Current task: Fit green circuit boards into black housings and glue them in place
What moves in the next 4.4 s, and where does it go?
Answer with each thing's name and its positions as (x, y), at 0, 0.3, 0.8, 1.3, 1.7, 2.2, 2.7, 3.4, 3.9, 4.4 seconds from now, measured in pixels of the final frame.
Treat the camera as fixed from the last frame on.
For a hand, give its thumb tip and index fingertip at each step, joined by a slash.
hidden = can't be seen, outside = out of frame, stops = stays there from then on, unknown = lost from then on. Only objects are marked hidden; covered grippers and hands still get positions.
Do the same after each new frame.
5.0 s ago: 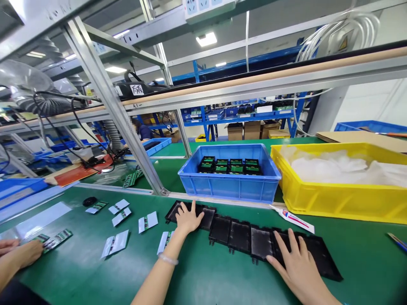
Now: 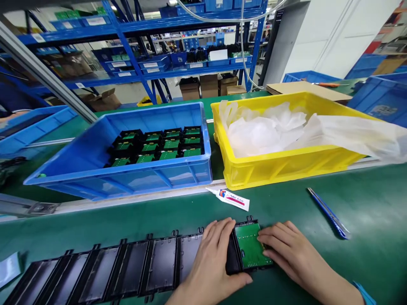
green circuit board: (252, 246) (251, 246) (251, 246) (251, 245) (250, 245) (249, 245) (249, 246) (248, 232) stops
green circuit board: (8, 269) (8, 269) (8, 269) (8, 269) (8, 269) (8, 269) (8, 269) (8, 269) (13, 275) (98, 247)
left hand: (246, 280)/(236, 223) (245, 278)/(241, 236) (247, 274)/(248, 240) (245, 272)/(246, 239) (248, 271)/(247, 240) (249, 273)/(246, 241) (250, 274)/(247, 244) (241, 286)/(244, 253) outside outside/(74, 252)
right hand: (265, 246)/(258, 243) (263, 246)/(257, 243) (264, 244)/(257, 242) (264, 241)/(257, 242) (263, 238)/(253, 240) (262, 240)/(251, 237) (262, 242)/(250, 238) unknown

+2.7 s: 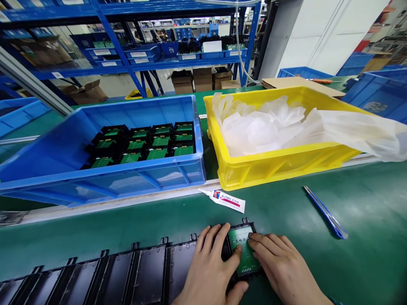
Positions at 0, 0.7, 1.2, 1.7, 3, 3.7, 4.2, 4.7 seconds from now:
green circuit board: outside outside outside (56, 274) (218, 257) stops
left hand: (247, 283)/(243, 250) (237, 302)/(240, 263) outside outside/(30, 280) outside/(201, 237) (203, 304)/(206, 247) (200, 299)/(213, 256) (199, 301)/(217, 260)

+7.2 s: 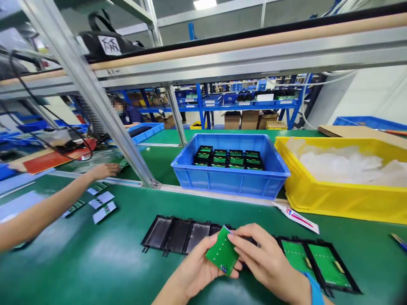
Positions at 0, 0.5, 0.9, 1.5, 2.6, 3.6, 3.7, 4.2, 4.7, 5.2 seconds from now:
green circuit board: (223, 251) (263, 234) (273, 253) (270, 249) (269, 251) (267, 253) (266, 254) (267, 246) stops
green circuit board: (104, 212) (104, 212) (104, 212) (104, 212) (104, 212) (104, 212) (104, 212) (149, 208) (188, 212) (233, 240)
left hand: (217, 234)/(237, 241) (256, 274)/(243, 218) (266, 286)/(261, 219) (264, 285)/(261, 230) (268, 276)/(266, 243) (269, 276)/(265, 246) (272, 280)/(267, 247) (163, 198)/(156, 190) (178, 201)/(192, 204) (238, 254)/(232, 215)
right hand: (243, 248)/(229, 239) (278, 240)/(271, 231) (288, 254)/(280, 247) (283, 248)/(276, 246) (281, 249)/(272, 245) (282, 255)/(269, 246) (287, 262)/(269, 251) unknown

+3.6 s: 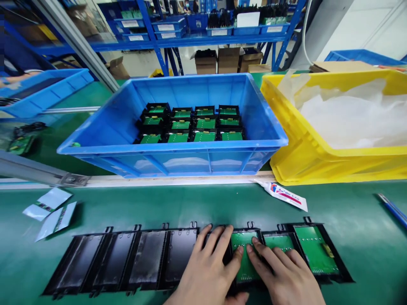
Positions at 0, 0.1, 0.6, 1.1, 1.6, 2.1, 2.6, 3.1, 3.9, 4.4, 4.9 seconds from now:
green circuit board: (246, 256) (245, 257) (248, 247) stops
green circuit board: (57, 220) (57, 220) (39, 233) (79, 258) outside outside (212, 276) (215, 268) (214, 263) stops
left hand: (248, 293)/(244, 249) (252, 302)/(247, 252) (71, 213)/(55, 202) (33, 262)/(115, 224) unknown

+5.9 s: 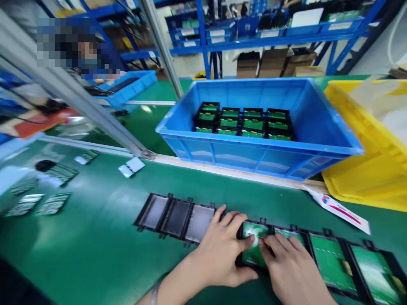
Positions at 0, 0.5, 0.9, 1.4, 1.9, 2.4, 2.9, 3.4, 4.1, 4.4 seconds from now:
green circuit board: (254, 244) (256, 231) stops
green circuit board: (132, 167) (134, 165) (149, 172) (204, 227) (223, 241) (231, 238) stops
left hand: (261, 281)/(257, 244) (137, 164)/(131, 154) (132, 169)/(144, 168) (175, 245)/(205, 225) (207, 222)/(225, 229) (214, 233)/(219, 207) (215, 272)/(217, 204) (217, 263)/(224, 209) (217, 260)/(228, 232) (218, 262)/(224, 235)

